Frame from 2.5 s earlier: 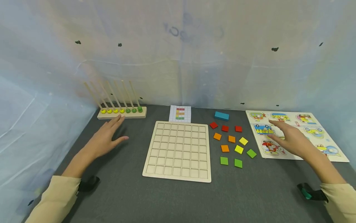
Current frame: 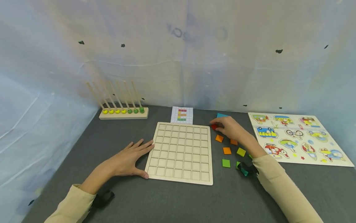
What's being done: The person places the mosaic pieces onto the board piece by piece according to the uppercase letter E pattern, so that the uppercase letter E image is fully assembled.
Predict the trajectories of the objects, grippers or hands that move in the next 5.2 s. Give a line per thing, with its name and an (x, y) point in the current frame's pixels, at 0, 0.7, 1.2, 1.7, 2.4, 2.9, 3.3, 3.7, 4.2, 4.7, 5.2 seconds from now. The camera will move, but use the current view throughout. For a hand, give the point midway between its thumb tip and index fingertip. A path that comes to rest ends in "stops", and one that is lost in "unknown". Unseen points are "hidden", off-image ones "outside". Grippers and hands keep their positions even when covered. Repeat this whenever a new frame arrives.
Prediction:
red square tile: (214, 127) (214, 128) (213, 128) (203, 128) (178, 131) (175, 134) stops
right hand: (211, 127) (211, 126) (209, 123) (198, 124) (173, 127) (170, 130) (173, 129) (191, 130) (224, 125) (224, 130) (223, 128)

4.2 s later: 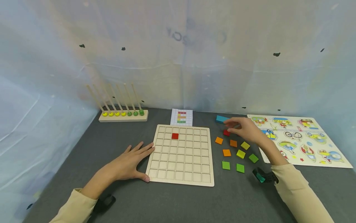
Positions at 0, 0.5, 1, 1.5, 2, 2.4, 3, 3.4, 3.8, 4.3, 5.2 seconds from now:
red square tile: (226, 133) (226, 133) (226, 134) (216, 132) (205, 131) (190, 133) (182, 136) stops
right hand: (224, 127) (223, 131) (222, 130) (211, 129) (197, 128) (184, 129) (177, 133) (177, 133) (195, 129) (229, 130) (237, 132)

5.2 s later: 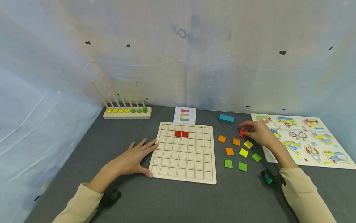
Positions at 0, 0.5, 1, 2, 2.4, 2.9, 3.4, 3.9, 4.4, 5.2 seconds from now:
red square tile: (243, 133) (236, 132) (225, 130) (196, 134) (192, 134) stops
right hand: (240, 131) (233, 128) (222, 126) (191, 130) (186, 130) (187, 131) (198, 127) (229, 131) (245, 141) (242, 137)

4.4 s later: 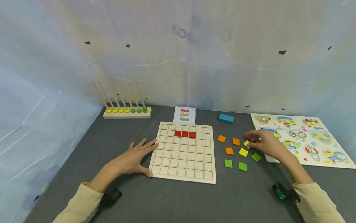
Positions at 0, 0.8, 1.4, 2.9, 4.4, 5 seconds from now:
yellow square tile: (247, 144) (244, 141) (227, 137) (177, 140) stops
right hand: (245, 141) (242, 137) (223, 133) (172, 137) (207, 133) (215, 136)

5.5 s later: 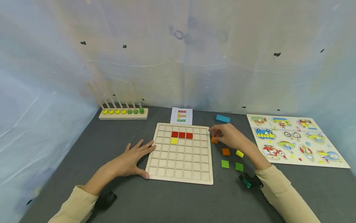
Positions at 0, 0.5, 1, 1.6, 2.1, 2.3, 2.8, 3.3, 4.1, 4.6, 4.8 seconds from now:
orange square tile: (215, 140) (208, 138) (192, 142) (176, 145) (173, 149) stops
orange square tile: (226, 152) (226, 152) (226, 152) (226, 152) (226, 152) (226, 152) (226, 152) (226, 152) (227, 153) (217, 148) (211, 147)
right hand: (210, 136) (200, 134) (185, 138) (170, 142) (168, 145) (168, 146) (186, 142) (215, 146) (221, 150) (212, 144) (206, 143)

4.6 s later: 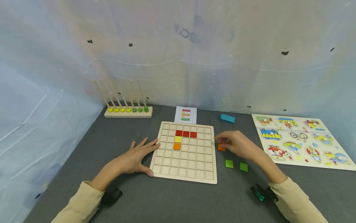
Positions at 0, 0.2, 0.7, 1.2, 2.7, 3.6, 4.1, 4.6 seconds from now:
orange square tile: (221, 147) (215, 146) (195, 145) (184, 147) stops
orange square tile: (237, 142) (237, 142) (237, 142) (237, 142) (237, 142) (224, 142) (215, 141) (200, 146)
right hand: (216, 143) (210, 143) (189, 142) (179, 144) (234, 140) (221, 138) (209, 137) (194, 141)

